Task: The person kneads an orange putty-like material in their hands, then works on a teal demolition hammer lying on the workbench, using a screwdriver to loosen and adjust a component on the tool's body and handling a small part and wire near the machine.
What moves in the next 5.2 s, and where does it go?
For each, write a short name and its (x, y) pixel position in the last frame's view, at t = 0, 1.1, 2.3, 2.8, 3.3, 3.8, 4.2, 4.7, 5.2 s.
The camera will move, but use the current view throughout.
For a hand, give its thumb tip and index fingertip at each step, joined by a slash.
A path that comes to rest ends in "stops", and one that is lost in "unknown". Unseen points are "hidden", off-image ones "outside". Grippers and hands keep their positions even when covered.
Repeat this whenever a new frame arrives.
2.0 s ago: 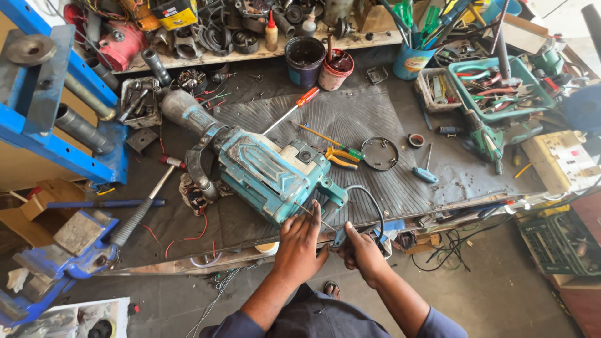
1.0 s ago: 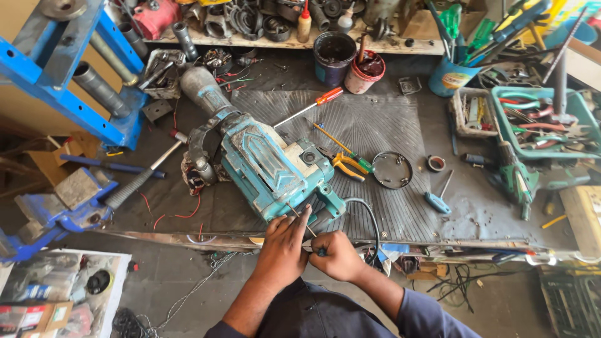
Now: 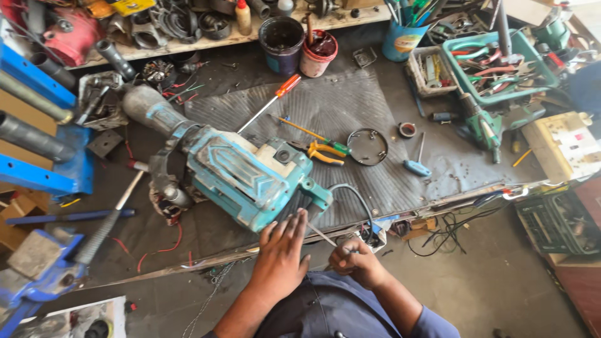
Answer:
teal demolition hammer: (235, 174) (253, 165) stops
blue T-handle hex key: (329, 240) (443, 181) (410, 194) (399, 205) (385, 203) (354, 192) (356, 193) (355, 189) (365, 199)
small metal bolt: hidden hidden (369, 179) (355, 194) (346, 188) (332, 178) (330, 176) (330, 172) hidden
left hand: (308, 258)/(301, 212) (405, 141)/(404, 136) (367, 191)/(363, 183) (352, 196)/(355, 192) (344, 188)/(344, 184) (337, 183)/(341, 183) (338, 184)/(340, 184) (343, 184)/(341, 180) (349, 195)/(356, 184)
right hand: (343, 262)/(358, 262) (439, 195)/(449, 198) (413, 211)/(427, 203) (404, 219)/(419, 213) (388, 218)/(400, 216) (360, 207)/(362, 206) (360, 208)/(363, 206) (354, 205)/(356, 209) (366, 174)/(353, 194)

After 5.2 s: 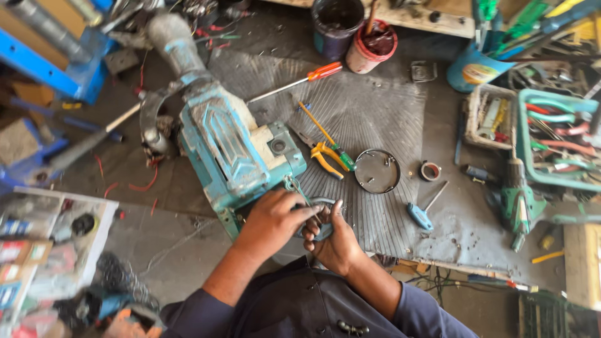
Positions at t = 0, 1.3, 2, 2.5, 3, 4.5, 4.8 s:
blue T-handle hex key: (322, 228) (315, 236) (318, 236) stops
left hand: (303, 218)/(315, 210) (297, 228)/(308, 219) (299, 231)/(312, 222) (302, 231)/(314, 221) (300, 230)/(312, 220) stops
right hand: (341, 201)/(316, 216) (321, 235)/(321, 245) (327, 230)/(316, 250) (329, 231)/(312, 254) (318, 241)/(329, 231) (310, 255)/(337, 229) (315, 243)/(329, 236)

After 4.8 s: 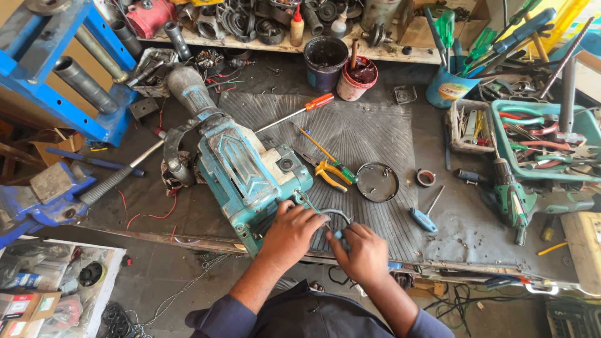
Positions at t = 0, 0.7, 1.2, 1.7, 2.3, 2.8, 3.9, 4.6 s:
blue T-handle hex key: (336, 235) (332, 238) (332, 235) (334, 235) (334, 237) (330, 238) (318, 218) (323, 219)
left hand: (313, 227)/(325, 216) (314, 225)/(323, 216) (312, 223)/(322, 215) (313, 225)/(322, 217) (315, 225)/(321, 218) (320, 230)/(324, 219) (292, 224)/(293, 223) (294, 224)/(295, 224)
right hand: (331, 242)/(343, 234) (338, 227)/(330, 255) (325, 236)/(330, 247) (330, 235)/(337, 249) (326, 247)/(346, 241) (335, 236)/(334, 239) (328, 238)/(338, 241) (337, 217)/(345, 240)

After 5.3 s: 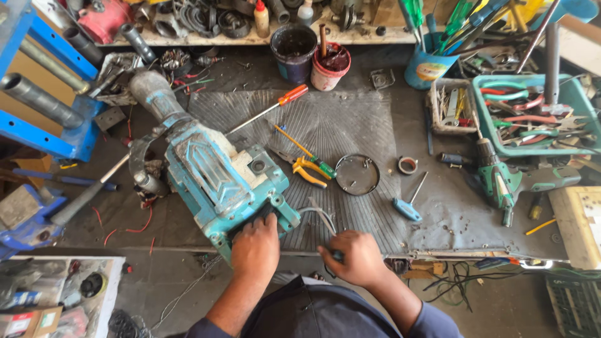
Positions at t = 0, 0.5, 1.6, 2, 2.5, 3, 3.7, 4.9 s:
teal demolition hammer: (211, 172) (209, 172) (209, 172) (208, 171) (210, 172) (186, 163) (239, 172) (245, 168)
blue T-handle hex key: (334, 244) (298, 226) (297, 229) (291, 222) (344, 251) (368, 224) (379, 218) (359, 236)
left hand: (268, 231)/(268, 225) (267, 230)/(267, 228) (266, 230)/(266, 228) (266, 230)/(266, 229) (270, 233)/(270, 223) (211, 272)/(221, 259) (283, 276)/(289, 268) (324, 235)/(322, 229)
right hand: (321, 251)/(339, 256) (298, 242)/(308, 238) (295, 244)/(304, 245) (299, 240)/(310, 249) (335, 261)/(345, 264) (359, 235)/(371, 243) (368, 227)/(378, 237) (354, 251)/(371, 255)

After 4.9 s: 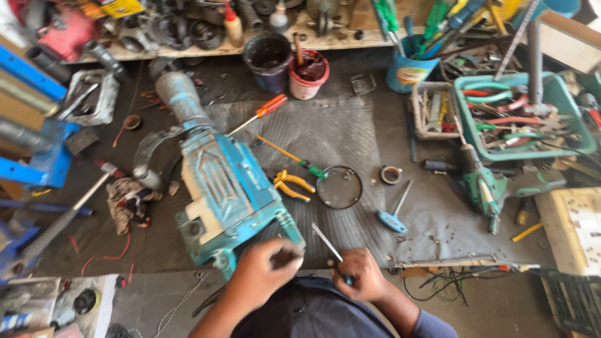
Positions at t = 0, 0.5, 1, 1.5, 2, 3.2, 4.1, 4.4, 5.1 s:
blue T-handle hex key: (338, 257) (275, 314) outside outside outside (212, 312) (214, 335) (224, 333) (228, 331)
small metal bolt: hidden (232, 288) (187, 320) (178, 333) (199, 293) (200, 272) (200, 272) (200, 272) hidden
left hand: (298, 263)/(297, 255) (218, 296)/(221, 289) (177, 326)/(186, 318) (170, 337)/(180, 332) (187, 297)/(200, 296) (200, 299)/(206, 304) (209, 308)/(201, 305) (210, 318)/(219, 316) (223, 305)/(223, 310)
right hand: (334, 273)/(350, 278) (276, 337)/(301, 326) outside outside outside (209, 329)/outside outside/(227, 335) (244, 321)/outside outside

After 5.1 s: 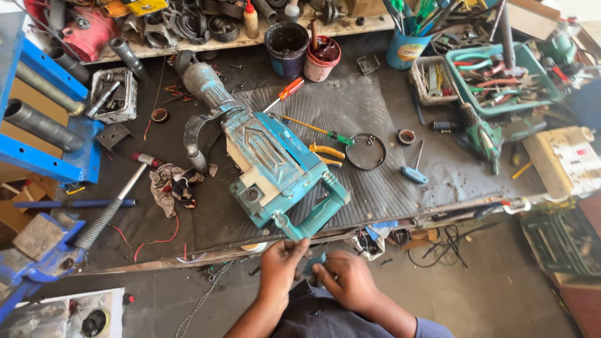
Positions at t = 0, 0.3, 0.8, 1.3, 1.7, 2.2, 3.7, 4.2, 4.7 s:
blue T-handle hex key: (315, 261) (312, 266) (317, 256) (316, 259) (314, 260) (308, 262) (302, 267) stops
left hand: (305, 241)/(303, 249) (303, 249)/(311, 248) (312, 240)/(307, 248) (304, 243)/(308, 242) (305, 241)/(307, 246) (287, 257)/(298, 242) (281, 252)/(295, 237) (286, 252)/(296, 237) (288, 251)/(297, 236)
right hand: (315, 270)/(320, 272) (324, 260)/(324, 283) (321, 270)/(327, 254) (320, 270)/(325, 240) (316, 274)/(321, 254) (325, 257)/(321, 278) (308, 268)/(307, 266) (309, 270)/(315, 265) (295, 274)/(308, 274)

